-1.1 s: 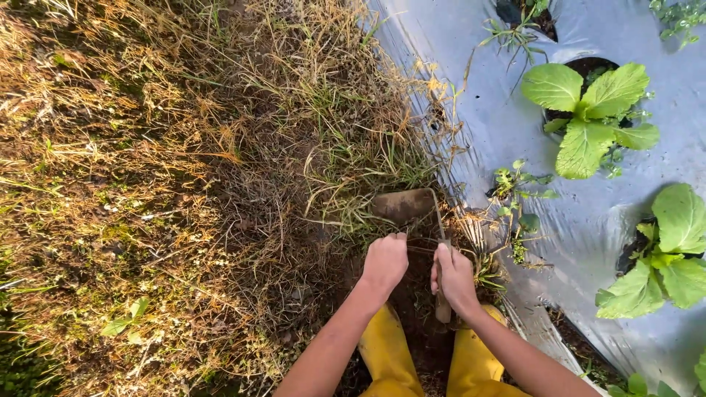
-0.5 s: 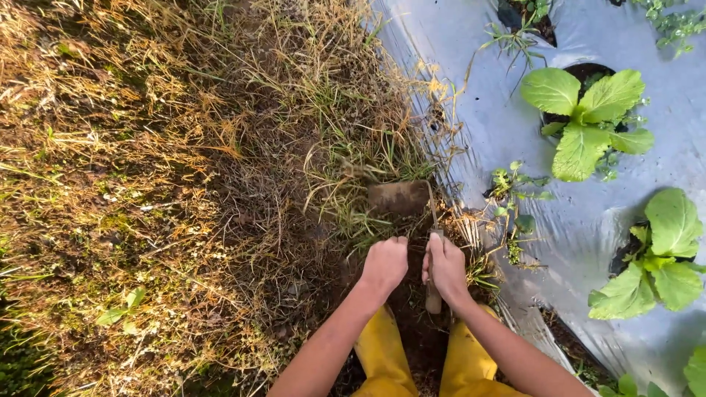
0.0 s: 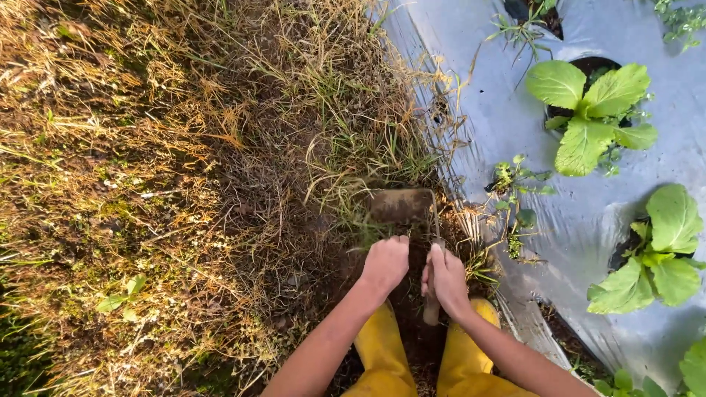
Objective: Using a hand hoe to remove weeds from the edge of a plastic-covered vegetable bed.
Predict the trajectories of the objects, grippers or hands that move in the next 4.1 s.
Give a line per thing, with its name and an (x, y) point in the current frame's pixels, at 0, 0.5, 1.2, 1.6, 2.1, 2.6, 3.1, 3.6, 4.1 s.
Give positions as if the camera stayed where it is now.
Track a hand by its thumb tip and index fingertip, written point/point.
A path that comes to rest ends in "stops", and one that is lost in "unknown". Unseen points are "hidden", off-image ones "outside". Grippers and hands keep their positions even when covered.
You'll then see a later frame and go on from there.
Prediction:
left hand: (400, 248)/(403, 244) (399, 256)/(401, 253) (400, 264)/(403, 260) (395, 250)/(377, 239) (383, 241)/(382, 239) (389, 249)/(389, 246) (398, 265)/(397, 263) (410, 273)/(398, 262) (408, 270)/(394, 264)
right hand: (437, 246)/(425, 266) (440, 250)/(430, 267) (437, 234)/(424, 252) (438, 239)/(426, 256) (435, 242)/(422, 259) (431, 243)/(422, 264) (440, 236)/(430, 256) (442, 233)/(430, 255) (447, 237)/(437, 260)

